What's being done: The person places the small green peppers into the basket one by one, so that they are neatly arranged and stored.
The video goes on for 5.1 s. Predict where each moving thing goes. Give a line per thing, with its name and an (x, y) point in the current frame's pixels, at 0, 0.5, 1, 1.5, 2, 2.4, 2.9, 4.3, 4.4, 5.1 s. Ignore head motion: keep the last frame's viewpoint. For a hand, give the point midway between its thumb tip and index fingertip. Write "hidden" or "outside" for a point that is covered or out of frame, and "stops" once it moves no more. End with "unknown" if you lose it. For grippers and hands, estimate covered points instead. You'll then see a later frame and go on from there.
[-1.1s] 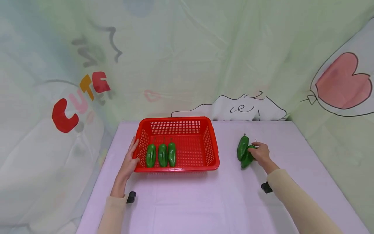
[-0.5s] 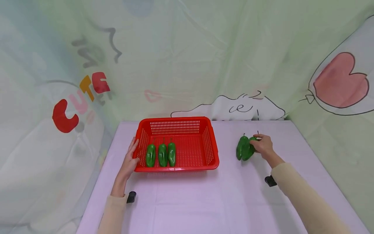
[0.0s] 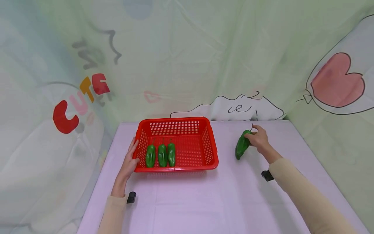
small green pepper: (243, 143) (229, 138) (208, 136) (190, 143) (185, 152) stops
right hand: (258, 130) (242, 125) (219, 124) (199, 130) (194, 140) (192, 143) (194, 140) (247, 132) (251, 136) (249, 142)

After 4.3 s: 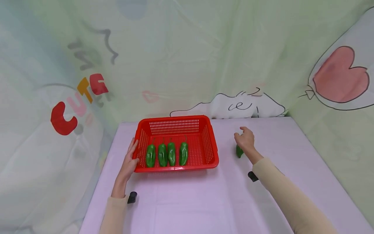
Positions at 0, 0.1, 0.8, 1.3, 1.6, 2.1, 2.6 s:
small green pepper: (240, 149) (240, 149) (239, 144) (233, 137) (227, 133) (209, 132) (194, 138)
right hand: (247, 131) (251, 134) (250, 140) (245, 132) (240, 128) (222, 125) (205, 131)

